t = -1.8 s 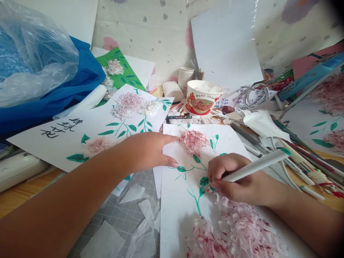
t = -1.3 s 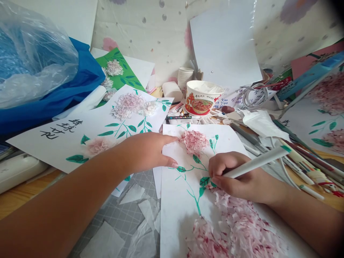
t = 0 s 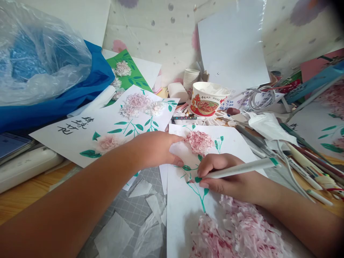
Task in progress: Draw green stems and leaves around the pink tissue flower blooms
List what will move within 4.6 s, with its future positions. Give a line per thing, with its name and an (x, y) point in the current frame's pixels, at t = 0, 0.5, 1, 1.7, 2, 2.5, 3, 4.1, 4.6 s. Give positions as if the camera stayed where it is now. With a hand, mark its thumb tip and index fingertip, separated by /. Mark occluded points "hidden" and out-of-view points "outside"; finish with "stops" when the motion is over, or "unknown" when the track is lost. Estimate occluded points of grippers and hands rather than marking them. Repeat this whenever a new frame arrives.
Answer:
white marker pen with green tip: (233, 171) (238, 168) (238, 170) (234, 170) (235, 172) (234, 168) (234, 167) (230, 163) (230, 164)
left hand: (184, 165)/(184, 142) (183, 164)/(184, 141) (184, 164)/(183, 139) (184, 164)/(184, 142) (183, 165)/(185, 142) (183, 165)/(185, 140) (183, 164)/(185, 139) (181, 155)/(183, 139) (180, 152)/(183, 138)
right hand: (200, 185)/(203, 184) (204, 180)/(210, 181) (203, 181)/(208, 183) (201, 181)/(204, 179) (202, 184)/(205, 183) (201, 182)/(206, 183) stops

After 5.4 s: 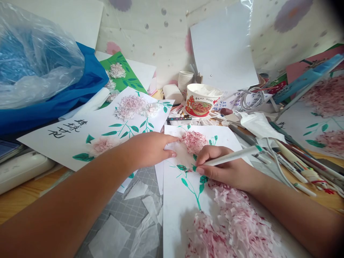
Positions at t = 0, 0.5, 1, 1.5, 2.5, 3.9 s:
left hand: (174, 153)/(178, 141) (175, 153)/(177, 139) (175, 160)/(180, 140) (175, 160)/(180, 141) (176, 158)/(178, 139) (177, 158)/(178, 139)

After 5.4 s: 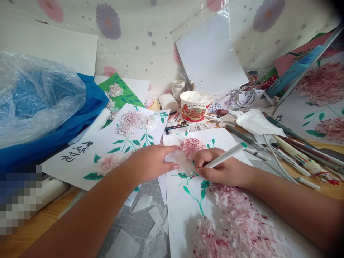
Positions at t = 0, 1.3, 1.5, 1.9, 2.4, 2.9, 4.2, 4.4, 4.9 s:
white marker pen with green tip: (219, 160) (221, 159) (221, 161) (223, 154) (224, 155) (224, 153) (222, 154) (223, 153) (220, 156)
right hand: (196, 172)/(204, 176) (197, 173)/(206, 175) (198, 173)/(208, 176) (201, 167)/(210, 170) (200, 168)/(209, 171) (204, 167)/(213, 169) (200, 166)/(207, 170) (200, 167)/(207, 170) (198, 171)/(204, 172)

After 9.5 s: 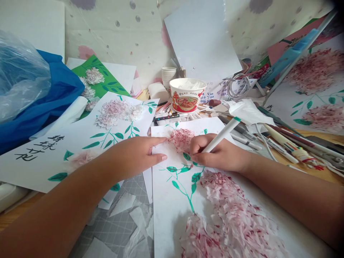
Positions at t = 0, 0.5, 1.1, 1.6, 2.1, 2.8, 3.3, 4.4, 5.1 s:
white marker pen with green tip: (217, 140) (216, 140) (209, 151) (213, 143) (200, 161) (197, 167) (203, 161) (197, 171) (197, 166)
left hand: (166, 155)/(165, 139) (165, 160)/(165, 139) (164, 160)/(167, 143) (161, 153)/(167, 141) (163, 159)/(168, 142) (164, 160)/(167, 150) (164, 160)/(169, 142) stops
right hand: (192, 159)/(200, 162) (192, 158)/(198, 161) (182, 167)/(188, 168) (185, 160)/(194, 162) (175, 182)/(180, 180) (172, 188)/(172, 183) (175, 180)/(180, 179) (170, 196)/(170, 188) (170, 185)/(171, 183)

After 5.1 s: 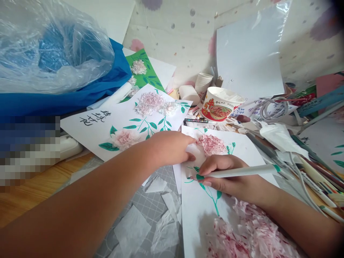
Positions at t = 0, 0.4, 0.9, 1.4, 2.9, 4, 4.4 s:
right hand: (202, 182)/(201, 181) (202, 191)/(200, 185) (204, 190)/(201, 184) (205, 188)/(201, 180) (202, 188)/(199, 183) (203, 185)/(200, 180) (202, 184)/(200, 179)

